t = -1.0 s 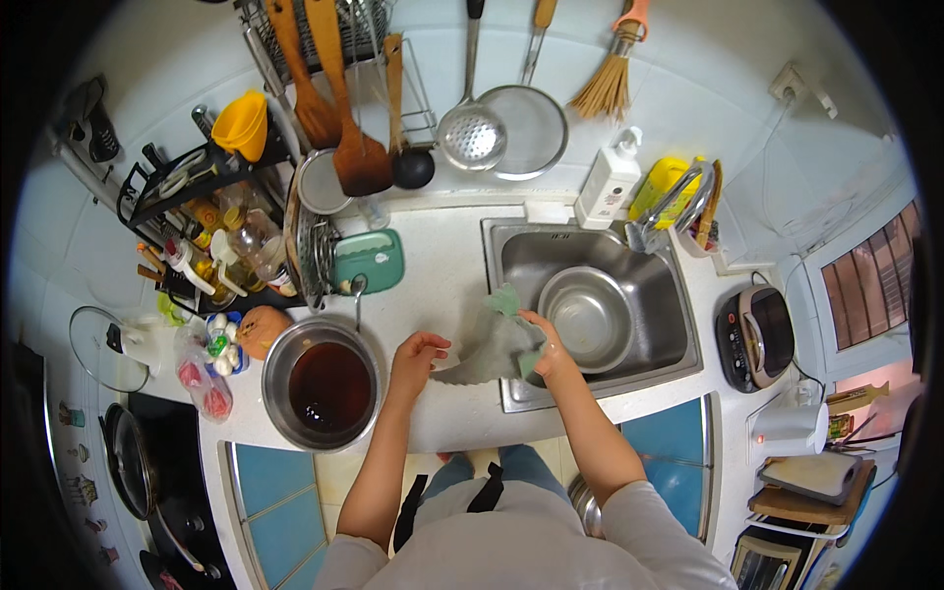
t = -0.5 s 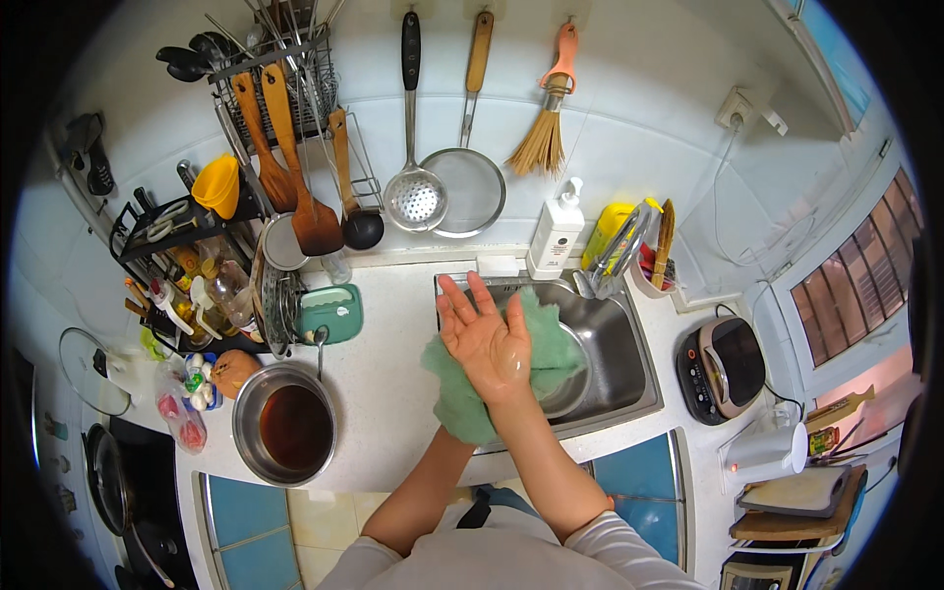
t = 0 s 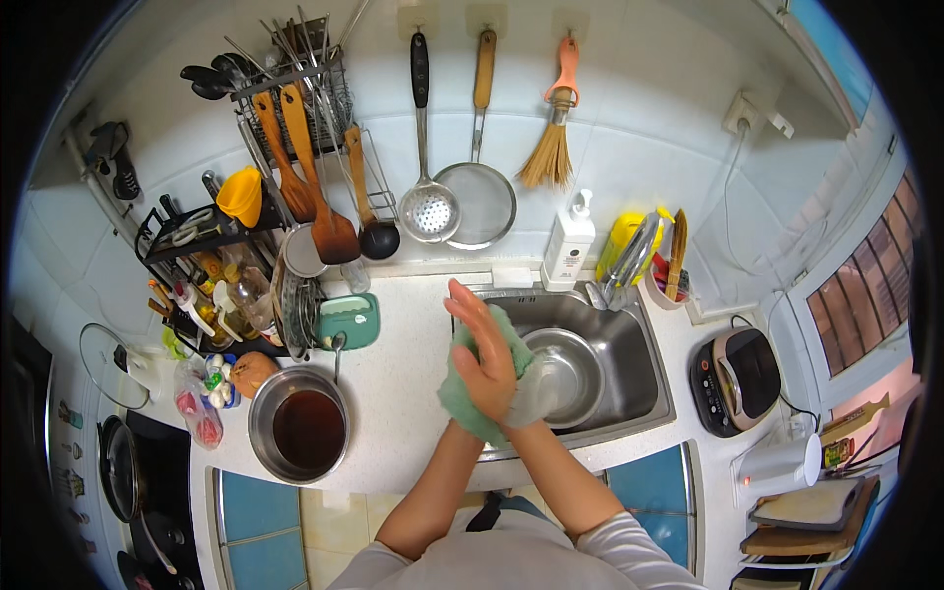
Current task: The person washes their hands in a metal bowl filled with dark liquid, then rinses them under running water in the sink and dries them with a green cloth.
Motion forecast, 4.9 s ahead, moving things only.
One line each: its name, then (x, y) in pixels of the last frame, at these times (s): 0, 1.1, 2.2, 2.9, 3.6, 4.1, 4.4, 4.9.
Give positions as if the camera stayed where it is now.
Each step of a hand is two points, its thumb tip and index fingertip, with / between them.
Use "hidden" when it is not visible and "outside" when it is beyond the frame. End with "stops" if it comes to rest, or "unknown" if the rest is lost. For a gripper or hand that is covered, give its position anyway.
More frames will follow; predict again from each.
green and gray cloth: (494, 376) (512, 370) (485, 360) (543, 382) (519, 378) (532, 291) (515, 346) (577, 344)
left hand: (456, 332)/(470, 311) (471, 344)/(503, 325) (485, 308)/(499, 289) (572, 363)/(557, 291) (562, 280)/(563, 264) (542, 316)/(540, 293) (531, 387)/(535, 373) (553, 410)/(554, 394)
right hand: (459, 349)/(449, 308) (460, 295)/(461, 285) (513, 331)/(506, 277) (562, 360)/(528, 340) (547, 358)/(520, 342) (548, 284)/(553, 276) (521, 366)/(509, 342) (595, 333)/(558, 326)

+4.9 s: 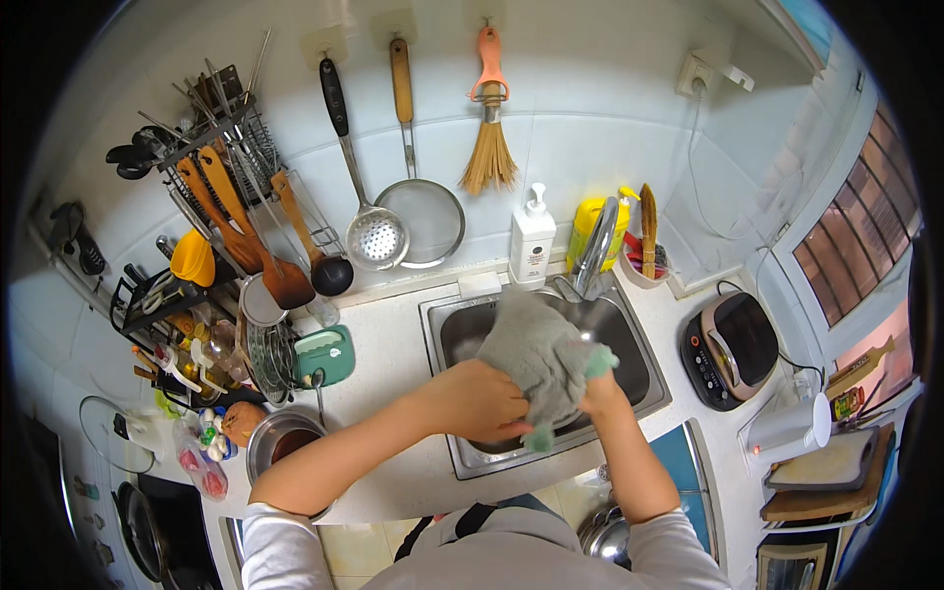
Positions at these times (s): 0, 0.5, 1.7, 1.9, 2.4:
green and gray cloth: (540, 358) (528, 374) (466, 366) (450, 401) (426, 389)
left hand: (525, 429)/(524, 411) (546, 440)/(521, 412) (454, 345)/(469, 338) (461, 383)/(457, 359) (415, 412)/(404, 404)
right hand: (555, 346)/(517, 342) (504, 353)/(491, 353) (461, 382)/(463, 351) (509, 388)/(508, 371) (431, 344)/(437, 337)

